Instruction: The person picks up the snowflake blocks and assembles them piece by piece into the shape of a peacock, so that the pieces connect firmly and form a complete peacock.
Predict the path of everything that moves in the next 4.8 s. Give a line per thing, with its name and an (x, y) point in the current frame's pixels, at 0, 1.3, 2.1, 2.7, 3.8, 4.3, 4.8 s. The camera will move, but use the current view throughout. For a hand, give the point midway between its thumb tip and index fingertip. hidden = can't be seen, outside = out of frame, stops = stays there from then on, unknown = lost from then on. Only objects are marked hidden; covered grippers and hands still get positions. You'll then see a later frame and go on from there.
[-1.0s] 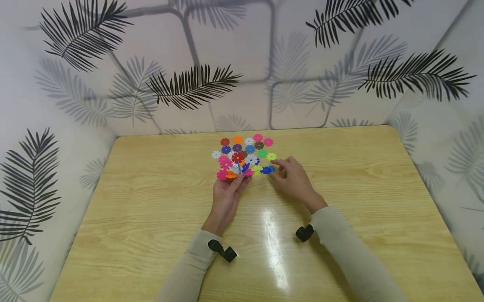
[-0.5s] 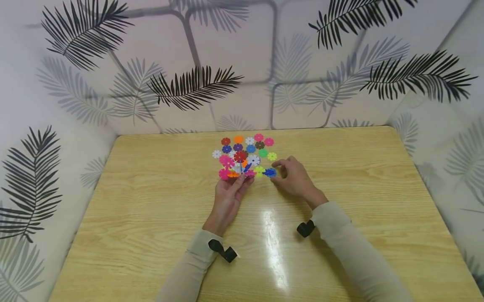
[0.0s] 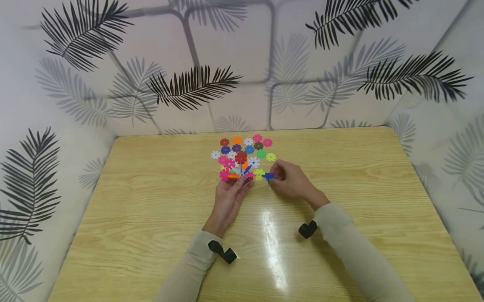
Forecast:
multicolored snowflake block assembly: (244, 169) (246, 170) (248, 171) (248, 171) (250, 172) (251, 173) (257, 175)
light blue snowflake block: hidden (269, 170) (269, 175) (271, 173) (272, 176) (273, 180) (280, 186)
yellow snowflake block: (271, 157) (271, 157) (271, 157) (271, 157) (271, 165) (274, 164) (276, 167)
left hand: (243, 171) (245, 172) (247, 175) (248, 174) (247, 176) (248, 175) (252, 180)
right hand: (270, 176) (271, 169) (268, 175) (271, 156) (274, 166) stops

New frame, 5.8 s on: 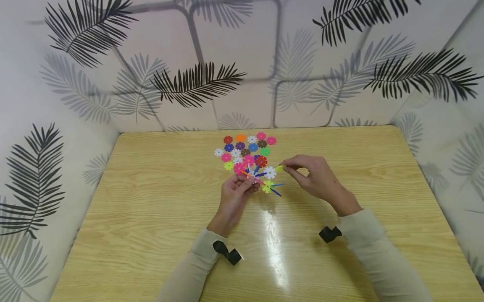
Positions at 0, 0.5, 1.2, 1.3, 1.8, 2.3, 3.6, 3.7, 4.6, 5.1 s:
light blue snowflake block: (278, 185) (277, 184) (275, 173) (275, 172) (274, 169) (273, 169) (280, 178) stops
yellow snowflake block: (279, 168) (277, 168) (271, 157) (270, 156) (268, 155) (268, 154) (272, 160) stops
green snowflake block: (265, 152) (265, 152) (265, 152) (265, 152) (268, 153) (276, 158) (273, 167) stops
right hand: (282, 167) (280, 168) (276, 154) (273, 153) (268, 157) (277, 161) (277, 170) stops

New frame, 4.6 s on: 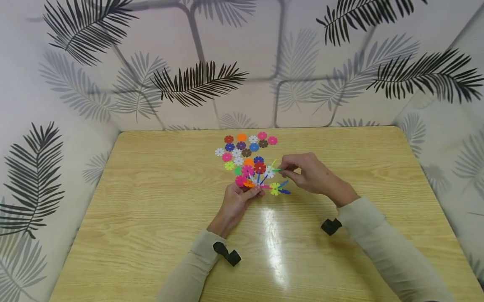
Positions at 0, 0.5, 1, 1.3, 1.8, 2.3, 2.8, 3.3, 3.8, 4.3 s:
multicolored snowflake block assembly: (259, 179) (258, 176) (257, 174) (257, 175) (253, 181) (251, 180) (249, 180) (247, 180) (246, 178) (252, 172)
light blue snowflake block: (284, 184) (283, 181) (282, 177) (282, 180) (275, 186) (273, 185) (272, 183) (270, 185) (269, 183) (274, 180)
green snowflake block: (277, 169) (277, 169) (277, 166) (277, 170) (271, 175) (268, 174) (265, 173) (263, 174) (262, 173) (270, 169)
left hand: (260, 182) (258, 180) (258, 177) (256, 174) (255, 174) (250, 170) (248, 169) (250, 171) (249, 168) (251, 176)
right hand: (279, 172) (279, 172) (280, 170) (280, 172) (273, 177) (271, 176) (270, 174) (268, 175) (266, 173) (273, 169)

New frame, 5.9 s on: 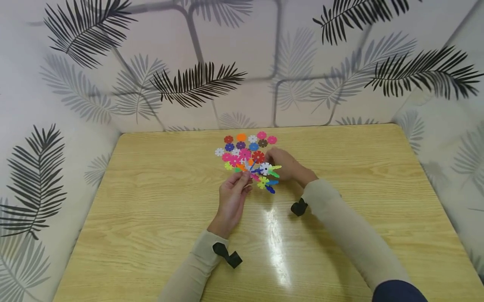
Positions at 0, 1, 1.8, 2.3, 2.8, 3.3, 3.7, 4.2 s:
multicolored snowflake block assembly: (253, 169) (254, 171) (252, 170) (251, 168) (254, 168) (260, 174) (262, 176) (263, 177)
light blue snowflake block: (272, 183) (268, 186) (270, 183) (273, 175) (277, 178) (279, 191) (278, 196) (279, 197)
yellow snowflake block: (276, 167) (274, 175) (273, 168) (272, 161) (276, 164) (283, 177) (284, 182) (287, 185)
green snowflake block: (275, 174) (270, 181) (272, 176) (272, 169) (275, 171) (280, 184) (280, 188) (282, 191)
dark blue snowflake block: hidden (270, 168) (269, 162) (266, 156) (271, 158) (279, 170) (281, 175) (283, 176)
pink snowflake block: (271, 139) (271, 139) (271, 139) (272, 140) (278, 151) (274, 155) (277, 159) (281, 161)
left hand: (249, 171) (249, 173) (249, 173) (249, 174) (250, 176) (255, 176) (257, 179) (258, 180)
right hand: (268, 167) (273, 166) (272, 157) (270, 142) (274, 151) (277, 154) (279, 159) (282, 160)

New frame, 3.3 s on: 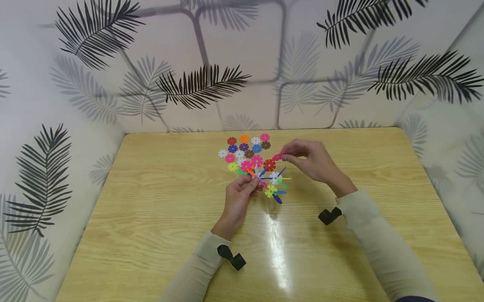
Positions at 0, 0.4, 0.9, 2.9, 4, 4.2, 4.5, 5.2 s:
right hand: (280, 156) (282, 161) (285, 162) (258, 165) (282, 165) stops

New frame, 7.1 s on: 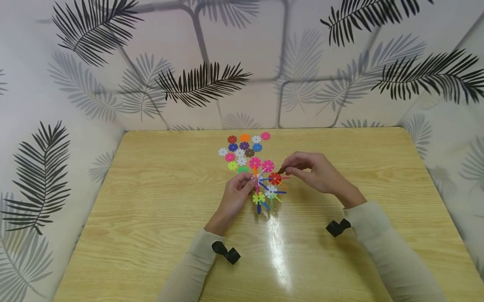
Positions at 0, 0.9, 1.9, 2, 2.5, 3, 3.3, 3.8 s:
multicolored snowflake block assembly: (265, 181) (264, 182) (259, 174) (256, 170) (253, 167) (260, 175) (261, 179) (262, 180)
yellow snowflake block: (278, 198) (278, 199) (278, 184) (278, 175) (276, 170) (278, 188) (277, 194) (276, 198)
green snowflake block: (271, 203) (271, 203) (274, 185) (274, 183) (273, 178) (273, 193) (271, 199) (270, 202)
dark blue snowflake block: (281, 192) (281, 192) (278, 177) (275, 169) (272, 164) (279, 180) (280, 187) (279, 190)
pink snowflake block: (285, 178) (285, 180) (278, 163) (271, 157) (266, 153) (279, 166) (283, 174) (283, 176)
orange snowflake block: (282, 185) (283, 186) (277, 171) (273, 163) (270, 160) (279, 173) (280, 180) (280, 183)
brown snowflake block: (282, 170) (282, 173) (271, 158) (264, 152) (260, 150) (273, 163) (278, 167) (278, 169)
dark blue snowflake block: hidden hidden (259, 178) (259, 178) (266, 166) (272, 154) (272, 153) (270, 158)
left hand: (258, 178) (257, 179) (253, 175) (251, 173) (248, 172) (252, 174) stops
right hand: (283, 168) (281, 171) (276, 156) (272, 159) (260, 173) (274, 154) stops

